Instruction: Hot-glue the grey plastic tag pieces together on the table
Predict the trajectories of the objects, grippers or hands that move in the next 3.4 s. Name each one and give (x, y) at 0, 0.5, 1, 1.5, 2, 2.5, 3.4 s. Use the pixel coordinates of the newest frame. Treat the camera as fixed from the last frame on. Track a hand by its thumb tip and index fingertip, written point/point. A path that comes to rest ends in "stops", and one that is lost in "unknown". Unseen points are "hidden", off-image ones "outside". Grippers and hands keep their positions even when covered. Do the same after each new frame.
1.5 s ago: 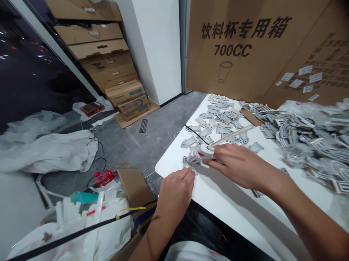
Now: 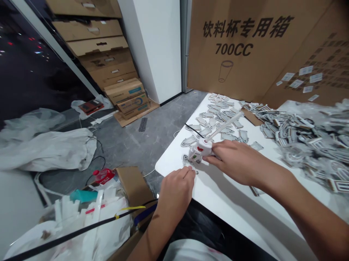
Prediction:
white hot glue gun: (200, 150) (195, 134) (189, 116) (233, 99) (230, 119) (212, 137) (199, 149)
grey plastic tag piece: (189, 162) (189, 164) (190, 164) (192, 170) (188, 168) (182, 170) (184, 173)
left hand: (192, 175)/(195, 176) (190, 176)/(194, 176) (191, 175)/(195, 175) (194, 176)/(197, 173) (183, 176)/(185, 163) (185, 178)/(185, 168) (188, 175)/(187, 170)

